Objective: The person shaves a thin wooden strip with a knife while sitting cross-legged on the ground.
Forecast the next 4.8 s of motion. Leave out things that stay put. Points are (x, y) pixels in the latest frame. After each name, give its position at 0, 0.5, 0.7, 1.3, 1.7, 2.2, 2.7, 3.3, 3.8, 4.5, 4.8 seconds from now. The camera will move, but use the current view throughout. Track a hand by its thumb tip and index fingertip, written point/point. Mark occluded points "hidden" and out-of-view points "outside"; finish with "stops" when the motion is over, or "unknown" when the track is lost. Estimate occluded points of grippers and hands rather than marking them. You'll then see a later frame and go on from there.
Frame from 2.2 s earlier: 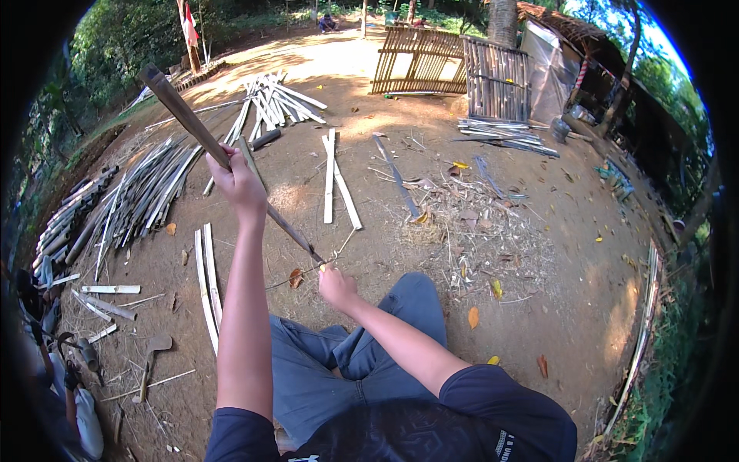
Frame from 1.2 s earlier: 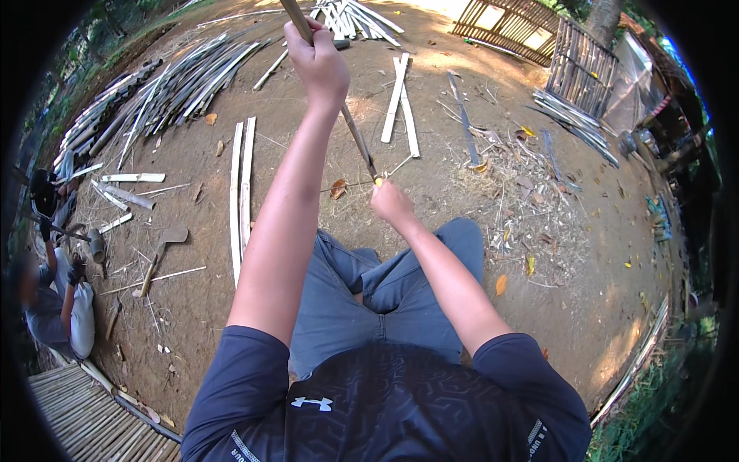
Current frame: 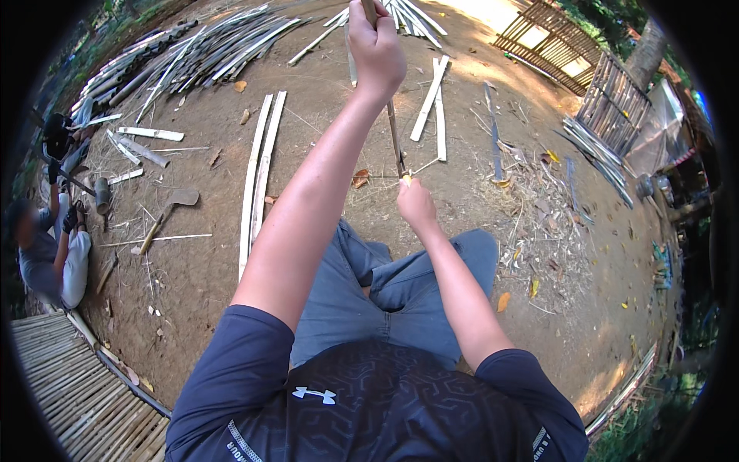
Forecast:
long thin bamboo strip: (390, 111) (385, 97) (376, 98) (384, 88) (364, 80) (338, 84) (335, 86) (330, 90) (336, 89) (331, 99) (326, 107)
knife with yellow handle: (404, 169) (413, 157) (421, 126) (409, 179) (403, 188) (388, 177) (384, 163) (369, 166) (385, 193) (388, 194) (401, 205)
left hand: (383, 16)/(384, 10) (366, 16)/(365, 14) (356, 18)/(354, 17) (361, 17)/(355, 15) (345, 21)/(338, 18) (307, 25)/(303, 21) (298, 26)/(293, 24) (293, 28)/(286, 19) (300, 24)/(293, 17) (287, 34)/(281, 27) (275, 48)/(269, 53)
right hand: (404, 182)/(409, 191) (413, 171)/(415, 182) (411, 156)/(414, 163) (404, 192)/(408, 203) (403, 201)/(409, 204) (391, 192)/(395, 194) (381, 185)/(388, 189) (373, 193)/(380, 194) (384, 206)/(391, 209) (387, 205)/(390, 209) (401, 219)/(404, 224)

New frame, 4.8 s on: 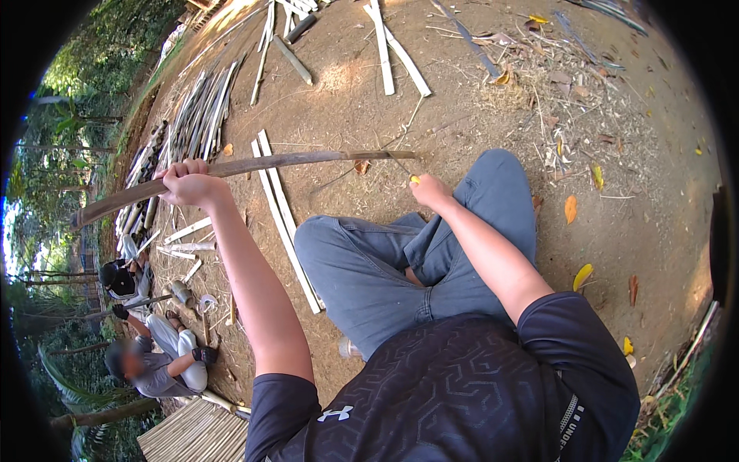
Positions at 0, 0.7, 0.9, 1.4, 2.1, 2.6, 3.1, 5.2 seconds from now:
long thin bamboo strip: (245, 165) (246, 140) (254, 136) (249, 124) (240, 134) (227, 137) (240, 139) (240, 133)
knife with yellow handle: (404, 169) (409, 152) (393, 152) (369, 152) (357, 154) (375, 159) (377, 162) (350, 148)
left hand: (172, 169)/(171, 177) (149, 128)/(165, 119) (157, 109)/(177, 105) (147, 107)/(173, 102) (139, 122)/(159, 119) (133, 139)/(158, 131) (142, 133)/(153, 131) (151, 123)/(151, 127)
right hand: (411, 182)/(420, 184) (412, 171)/(417, 176) (401, 168)/(407, 179) (381, 164)/(388, 174) (371, 166)/(380, 177) (388, 169)/(394, 180) (383, 170)/(392, 177) (348, 159)/(363, 166)

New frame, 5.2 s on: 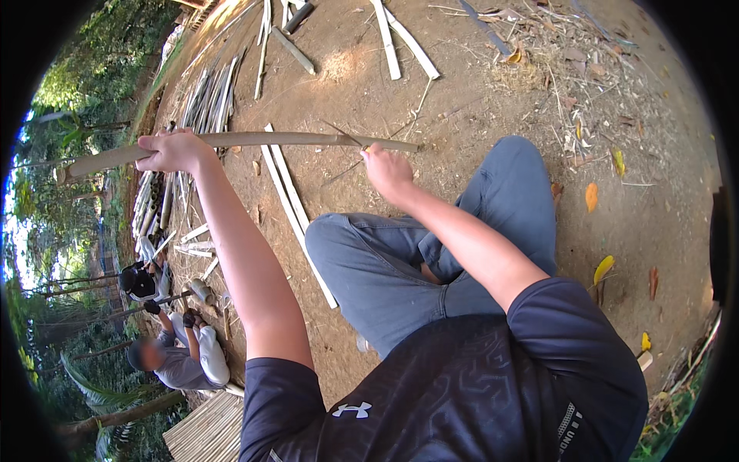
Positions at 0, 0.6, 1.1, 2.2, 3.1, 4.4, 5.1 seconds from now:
long thin bamboo strip: (237, 139) (240, 140) (242, 141) (239, 128) (238, 116) stops
knife with yellow handle: (356, 142) (358, 141) (365, 141) (394, 142) (402, 144) (403, 146) (411, 146)
left hand: (143, 143)/(145, 145) (142, 148)/(145, 151) (144, 152)/(146, 153) (142, 127)/(144, 129) (145, 107)/(152, 108) (143, 115)/(147, 117) (144, 112)/(148, 113)
right hand: (354, 154)/(371, 160) (363, 149)/(375, 157) (370, 157)/(381, 164) (401, 150)/(413, 156) (404, 148)/(417, 151) (401, 154)/(414, 156) (416, 152)/(426, 158)

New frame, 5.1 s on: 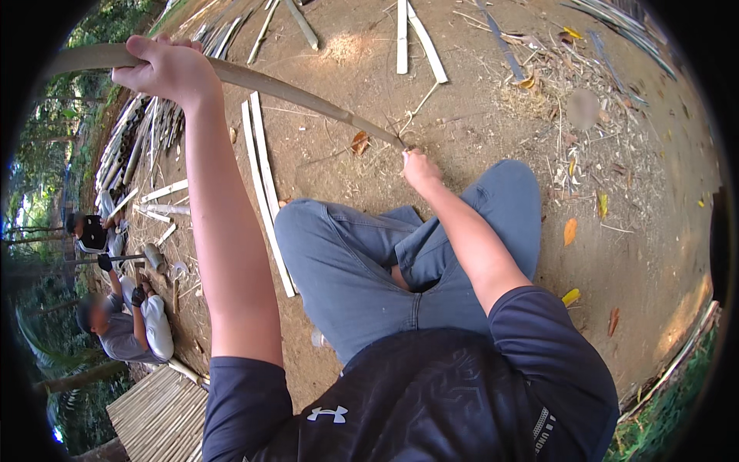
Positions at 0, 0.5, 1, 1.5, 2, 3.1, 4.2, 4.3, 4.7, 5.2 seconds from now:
long thin bamboo strip: (236, 75) (244, 77) (238, 96) (240, 87) (226, 102) (234, 91) (219, 112) (221, 108) (233, 110) (207, 133)
knife with yellow handle: (402, 144) (401, 144) (397, 147) (406, 144) (381, 144) (416, 154) (411, 157) (415, 156) (429, 148) (397, 141)
left hand: (135, 43)/(139, 47) (136, 39)/(132, 47) (127, 67)/(122, 76) (126, 59)/(127, 66) (117, 78)/(113, 84) (128, 66)/(131, 70) (117, 100)/(120, 104) (121, 95)/(124, 99) (128, 105)/(127, 110) (131, 108)/(128, 125)
right hand: (405, 152)/(414, 160) (401, 148)/(411, 155) (400, 154)/(409, 163) (408, 152)/(413, 165) (394, 159)/(404, 167) (414, 159)/(422, 166) (406, 162)/(415, 169) (413, 165)/(421, 172) (430, 169)/(433, 171) (404, 152)/(414, 160)

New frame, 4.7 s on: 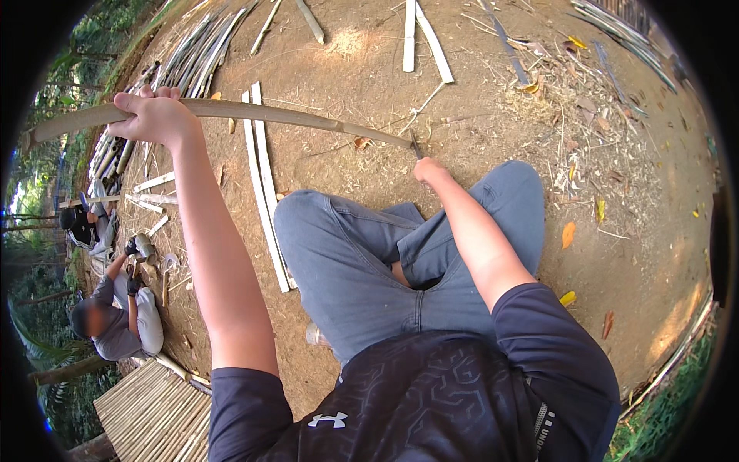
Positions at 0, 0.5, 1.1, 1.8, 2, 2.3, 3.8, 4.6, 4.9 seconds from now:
long thin bamboo strip: (226, 109) (200, 130) (216, 102) (211, 105) (212, 104) (221, 96) (225, 115) (214, 120) (208, 121)
knife with yellow handle: (417, 149) (388, 142) (394, 152) (383, 149) (381, 151) (397, 151) (385, 146) (334, 139) (340, 135)
left hand: (121, 100)/(118, 107) (124, 102)/(119, 121) (142, 65)/(127, 87) (140, 68)/(127, 88) (138, 73)/(124, 94) (144, 60)/(130, 80) (135, 87)/(127, 102) (132, 95)/(120, 110) (131, 99)/(121, 107)
right hand: (419, 170)/(421, 172) (395, 152)/(404, 160) (393, 162)/(401, 170) (380, 165)/(386, 168) (381, 162)/(387, 166) (396, 164)/(402, 169) (382, 163)/(387, 165) (346, 159)/(358, 157) (349, 157)/(360, 159)

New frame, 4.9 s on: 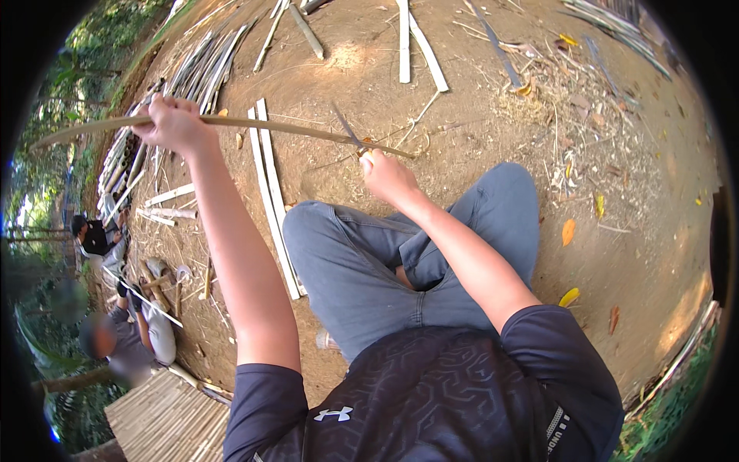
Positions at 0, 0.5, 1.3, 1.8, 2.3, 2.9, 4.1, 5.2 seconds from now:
long thin bamboo strip: (231, 121) (245, 120) (260, 120) (276, 103) (224, 119) (228, 120) (237, 109) (239, 107)
knife with yellow handle: (356, 139) (355, 122) (379, 125) (411, 144) (373, 147) (396, 160) (421, 159) (419, 157)
left hand: (158, 97)/(148, 105) (162, 87)/(161, 90) (167, 64)/(167, 65) (178, 36)/(180, 41) (155, 89)/(149, 102) (156, 89)/(148, 106) (164, 78)/(155, 91) (165, 72)/(153, 87)
right hand: (363, 160)/(374, 162) (366, 144)/(381, 142) (388, 148)/(397, 150) (411, 161)/(418, 166) (383, 166)/(393, 164) (398, 171)/(407, 174) (418, 181)/(419, 186) (415, 174)/(419, 175)

